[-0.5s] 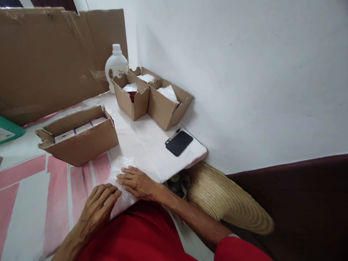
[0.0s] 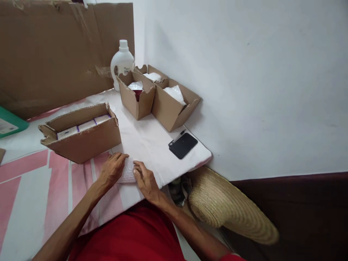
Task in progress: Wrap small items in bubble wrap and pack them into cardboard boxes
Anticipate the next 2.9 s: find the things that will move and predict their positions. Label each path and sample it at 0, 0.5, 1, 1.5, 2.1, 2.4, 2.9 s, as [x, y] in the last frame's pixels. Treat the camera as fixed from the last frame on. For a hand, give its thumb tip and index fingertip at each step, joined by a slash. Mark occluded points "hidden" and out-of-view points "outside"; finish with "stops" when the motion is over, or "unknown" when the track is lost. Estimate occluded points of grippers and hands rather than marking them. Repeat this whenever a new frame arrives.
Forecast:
clear bubble wrap sheet: [127, 171] [129, 172] [128, 178] [131, 175] [76, 106] [75, 135] [62, 134]
left hand: [122, 160]/[128, 157] [125, 161]/[130, 156] [131, 187]/[132, 169] [123, 183]/[130, 169] [75, 154]/[64, 141] [78, 165]/[74, 153] [64, 157]/[29, 144]
right hand: [136, 170]/[132, 163] [125, 182]/[130, 162] [133, 191]/[129, 168] [132, 185]/[132, 168] [96, 117]/[90, 113] [84, 140]/[86, 137] [57, 135]/[77, 139]

